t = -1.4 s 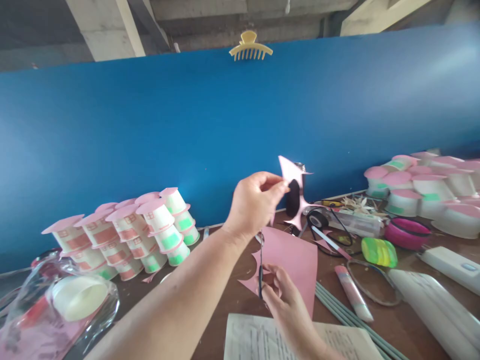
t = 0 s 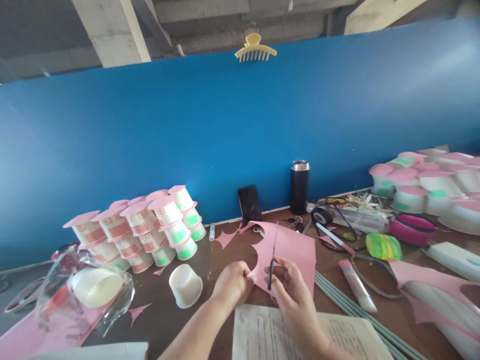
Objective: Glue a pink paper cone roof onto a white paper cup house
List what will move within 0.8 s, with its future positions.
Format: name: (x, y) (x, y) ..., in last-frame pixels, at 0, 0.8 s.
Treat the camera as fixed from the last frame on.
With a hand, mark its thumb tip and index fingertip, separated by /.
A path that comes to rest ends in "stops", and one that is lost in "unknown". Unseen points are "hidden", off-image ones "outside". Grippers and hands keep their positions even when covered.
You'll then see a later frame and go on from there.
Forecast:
black-handled scissors: (272, 261) (252, 267)
pink paper sheet with scalloped edge: (285, 258) (278, 276)
left hand: (251, 278)/(250, 285) (255, 318)/(259, 313)
right hand: (271, 270)/(273, 261) (253, 278)/(251, 265)

